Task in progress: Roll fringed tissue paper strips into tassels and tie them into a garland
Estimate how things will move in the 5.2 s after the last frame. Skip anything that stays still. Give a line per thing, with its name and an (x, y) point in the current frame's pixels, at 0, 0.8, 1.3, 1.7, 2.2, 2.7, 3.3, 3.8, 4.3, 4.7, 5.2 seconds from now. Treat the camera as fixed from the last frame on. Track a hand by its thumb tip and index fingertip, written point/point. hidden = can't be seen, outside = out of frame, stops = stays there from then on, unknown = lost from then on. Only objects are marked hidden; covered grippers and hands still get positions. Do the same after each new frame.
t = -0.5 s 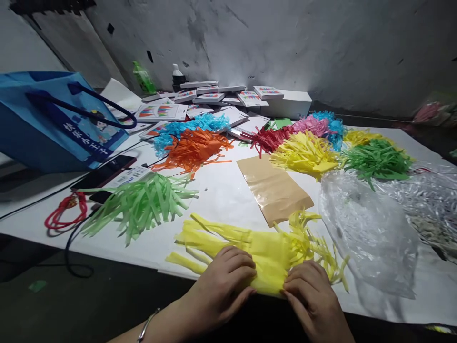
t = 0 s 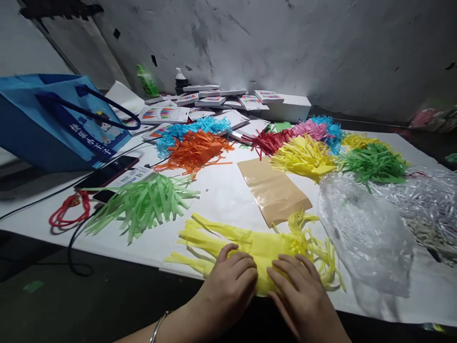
yellow fringed tissue paper sheet: (264, 260) (267, 265) (267, 269) (267, 267) (267, 269) (260, 262) (261, 270) (251, 274) (258, 276) (255, 275) (257, 271)
left hand: (253, 274)/(258, 284) (250, 258)/(252, 264) (251, 255)/(247, 266) (253, 280)/(260, 285) (251, 254)/(250, 264) (240, 246)/(242, 254) (252, 260)/(252, 262) (190, 236)/(202, 236) (249, 271)/(252, 278) (238, 254)/(239, 263) (247, 255)/(248, 249)
right hand: (279, 286)/(271, 275) (284, 271)/(281, 278) (290, 263)/(288, 270) (288, 286)/(274, 268) (283, 262)/(286, 279) (276, 251)/(273, 249) (270, 275)/(262, 265) (273, 282)/(260, 270) (278, 287)/(263, 274) (274, 258)/(273, 270) (269, 266)/(262, 266)

